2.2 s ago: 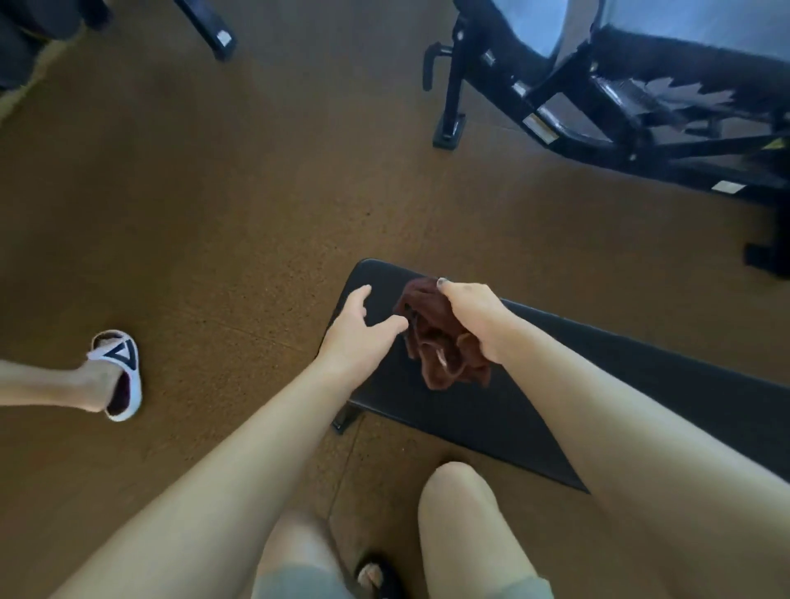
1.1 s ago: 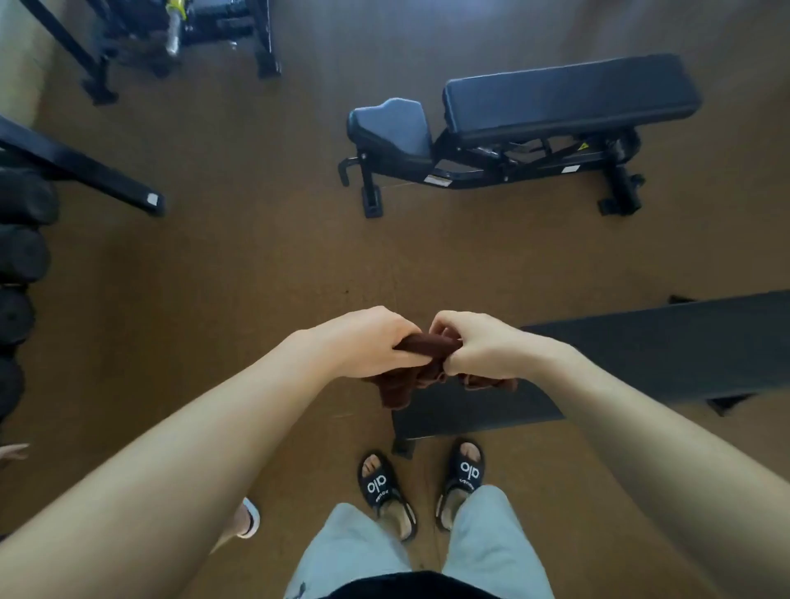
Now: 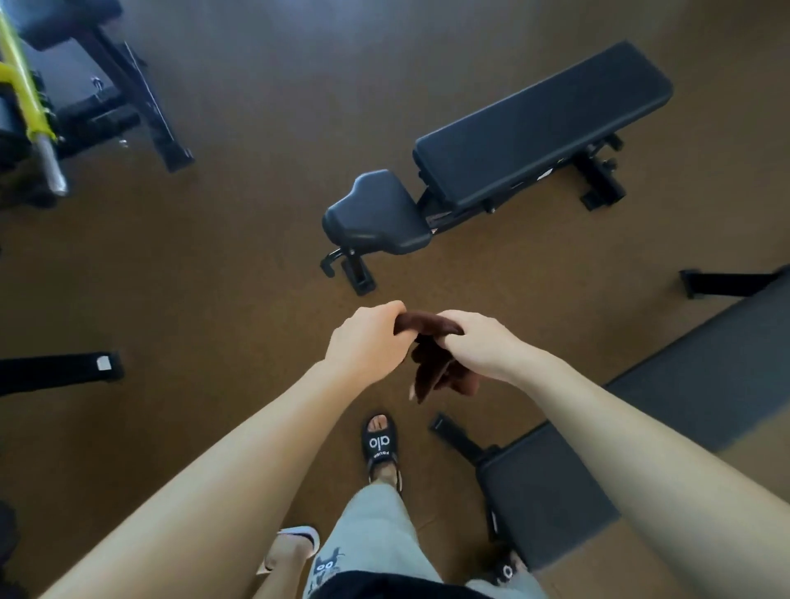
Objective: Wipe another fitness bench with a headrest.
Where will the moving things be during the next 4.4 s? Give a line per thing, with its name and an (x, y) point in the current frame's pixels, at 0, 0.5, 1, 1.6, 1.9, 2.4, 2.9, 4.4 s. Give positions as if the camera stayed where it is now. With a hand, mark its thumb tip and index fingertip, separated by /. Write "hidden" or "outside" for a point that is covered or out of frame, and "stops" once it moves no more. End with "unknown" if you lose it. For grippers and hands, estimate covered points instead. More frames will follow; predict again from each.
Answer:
brown cloth: (432, 350) (414, 260) (397, 182) (376, 217) (368, 210) (363, 218) (360, 212) (374, 205)
left hand: (412, 323)/(412, 323) (397, 233)/(403, 229) (385, 183)/(388, 174) (335, 199)/(344, 200) (324, 203)/(341, 201) stops
right hand: (442, 330)/(422, 322) (422, 252)/(410, 251) (399, 190)/(401, 172) (363, 219)/(364, 203) (348, 213)/(349, 197) (347, 225)/(345, 210) (344, 215)/(339, 203) (358, 200)/(360, 189)

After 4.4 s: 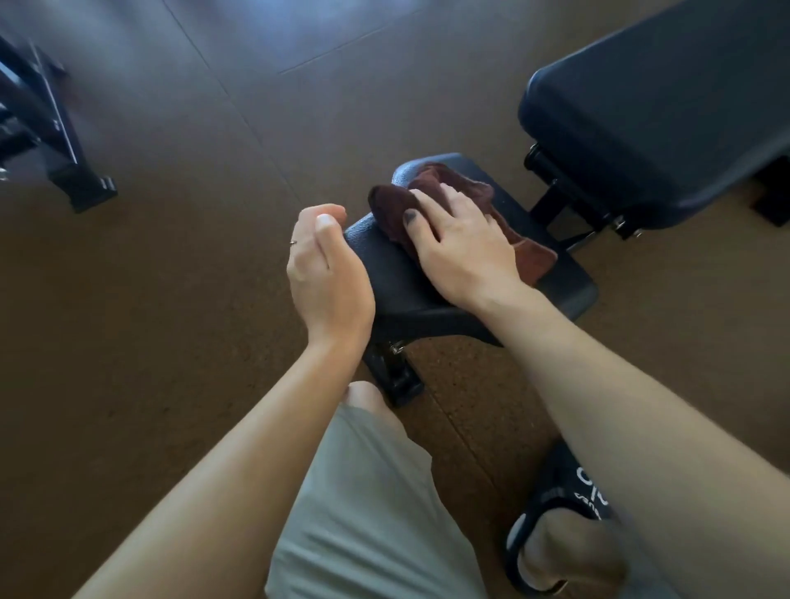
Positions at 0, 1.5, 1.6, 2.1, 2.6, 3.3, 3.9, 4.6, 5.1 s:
brown cloth: (451, 222) (505, 273) (513, 260) (455, 219) (407, 198) (499, 214) (460, 260) (503, 257) (414, 247)
left hand: (316, 225)/(349, 215) (363, 220)/(386, 231) (364, 220)/(388, 230) (352, 216)/(373, 222) (345, 219)/(346, 215) (356, 217)/(361, 218) (336, 225)/(353, 219) (342, 230)/(356, 221) (307, 235)/(321, 224)
right hand: (412, 210)/(408, 188) (475, 288)/(474, 254) (491, 246)/(489, 221) (419, 207)/(405, 184) (365, 173)/(356, 187) (496, 188)/(500, 173) (407, 249)/(397, 222) (477, 243)/(467, 219) (367, 231)/(353, 204)

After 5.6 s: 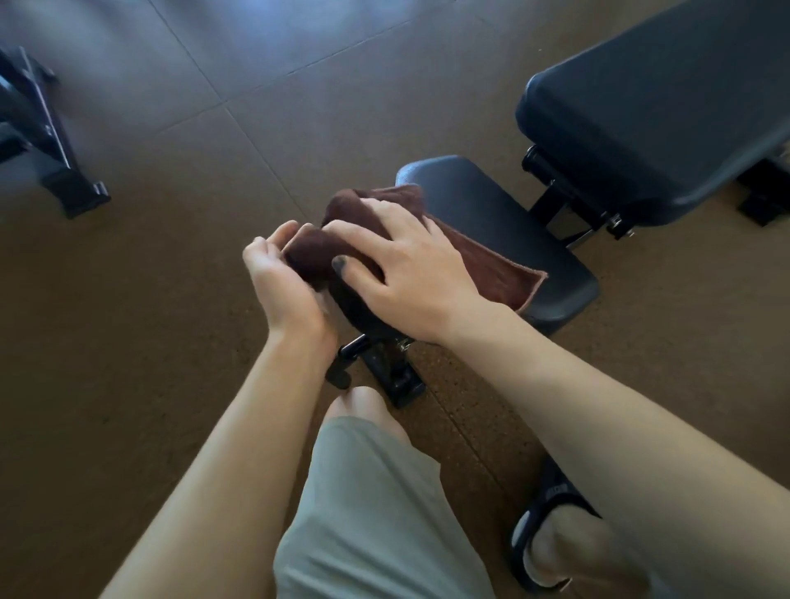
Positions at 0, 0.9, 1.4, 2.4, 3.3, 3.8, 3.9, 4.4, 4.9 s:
brown cloth: (401, 247) (476, 245) (586, 193) (658, 122) (608, 78) (629, 138) (598, 127) (668, 140) (701, 131)
left hand: (262, 240)/(307, 228) (379, 212)/(379, 218) (605, 120)/(570, 148) (712, 108)/(667, 89) (654, 70)/(633, 56) (647, 127)/(603, 95) (609, 108)/(569, 80) (733, 190)/(727, 138) (750, 165)/(749, 123)
right hand: (343, 259)/(326, 230) (438, 226)/(431, 202) (610, 132)/(556, 142) (727, 62)/(683, 59) (747, 54)/(717, 68) (742, 56)/(714, 71) (743, 56)/(715, 70) outside/(763, 54) outside/(767, 61)

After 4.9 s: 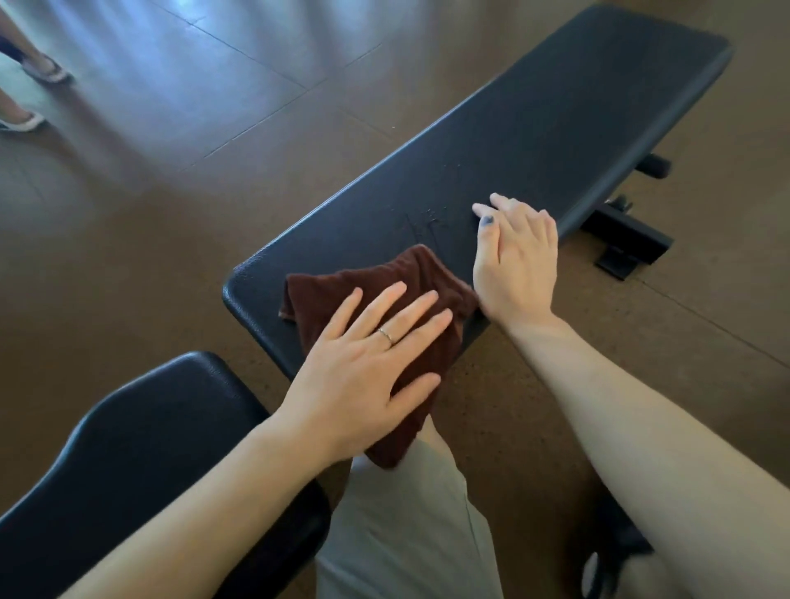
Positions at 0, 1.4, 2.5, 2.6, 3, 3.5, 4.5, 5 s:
brown cloth: (383, 333) (451, 167) (476, 146) (484, 167) (518, 164) (551, 172) (586, 151) (610, 123)
left hand: (435, 371)/(439, 309) (495, 163)/(488, 140) (517, 141)/(494, 109) (528, 167)/(512, 131) (564, 159)/(545, 127) (601, 171)/(581, 134) (632, 153)/(616, 113) (658, 119)/(620, 100)
right hand: (497, 215)/(481, 207) (557, 146)/(541, 155) (555, 143)/(542, 155) (572, 134)/(556, 147) (627, 121)/(603, 121) (640, 119)/(623, 121) (669, 81)/(664, 97) (670, 32)/(640, 80)

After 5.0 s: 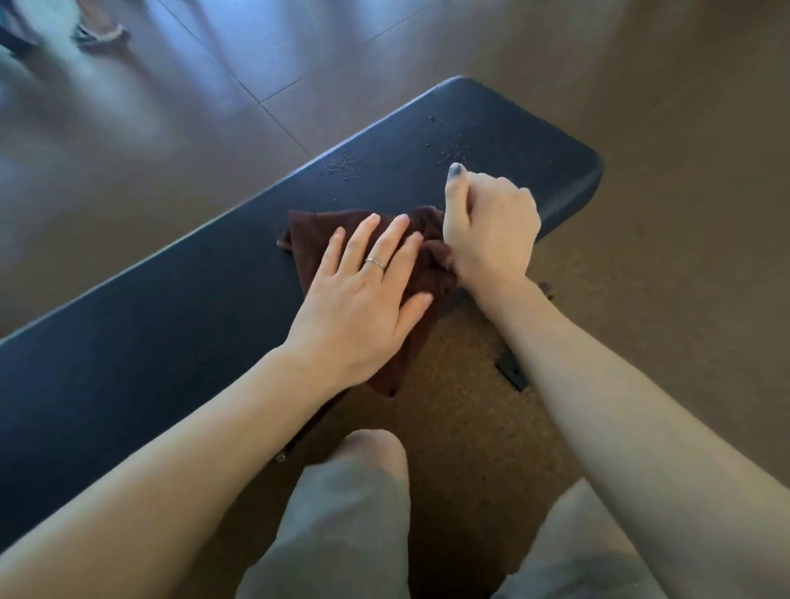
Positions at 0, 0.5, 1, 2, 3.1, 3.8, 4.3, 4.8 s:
brown cloth: (373, 282) (349, 280) (325, 213) (368, 254) (486, 211) (502, 193) (473, 157) (491, 122)
left hand: (423, 291)/(410, 241) (383, 270)/(375, 228) (353, 200)/(352, 171) (407, 256)/(424, 211) (535, 225)/(541, 171) (542, 206)/(559, 155) (503, 162)/(514, 126) (523, 108)/(529, 95)
right hand: (468, 163)/(453, 210) (459, 171)/(463, 216) (462, 175)/(463, 217) (475, 168)/(473, 194) (611, 137)/(593, 134) (625, 131)/(597, 137) (611, 127)/(582, 134) (605, 142)/(575, 146)

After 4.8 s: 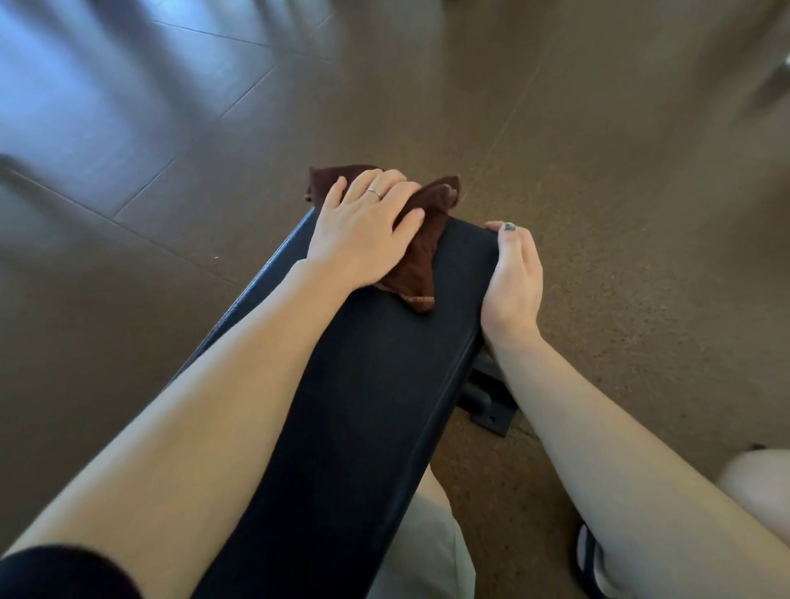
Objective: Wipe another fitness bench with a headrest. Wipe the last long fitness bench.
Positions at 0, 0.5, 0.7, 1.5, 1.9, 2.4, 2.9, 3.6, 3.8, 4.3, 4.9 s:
brown cloth: (389, 226) (286, 313) (396, 295) (443, 324) (484, 269) (386, 352) (375, 220) (437, 244) outside hidden hidden
left hand: (417, 210)/(415, 189) (318, 318)/(302, 284) (436, 315)/(435, 270) (462, 381)/(485, 342) (518, 245)/(513, 238) (416, 367)/(418, 323) (395, 199)/(385, 185) (456, 233)/(439, 268) outside/(766, 119) unknown
right hand: (509, 229)/(481, 235) (512, 228)/(482, 229) (515, 224)/(481, 226) (546, 222)/(495, 222) (573, 234)/(501, 238) (522, 217)/(490, 231) (518, 227)/(482, 242) (574, 156)/(563, 169) outside unknown

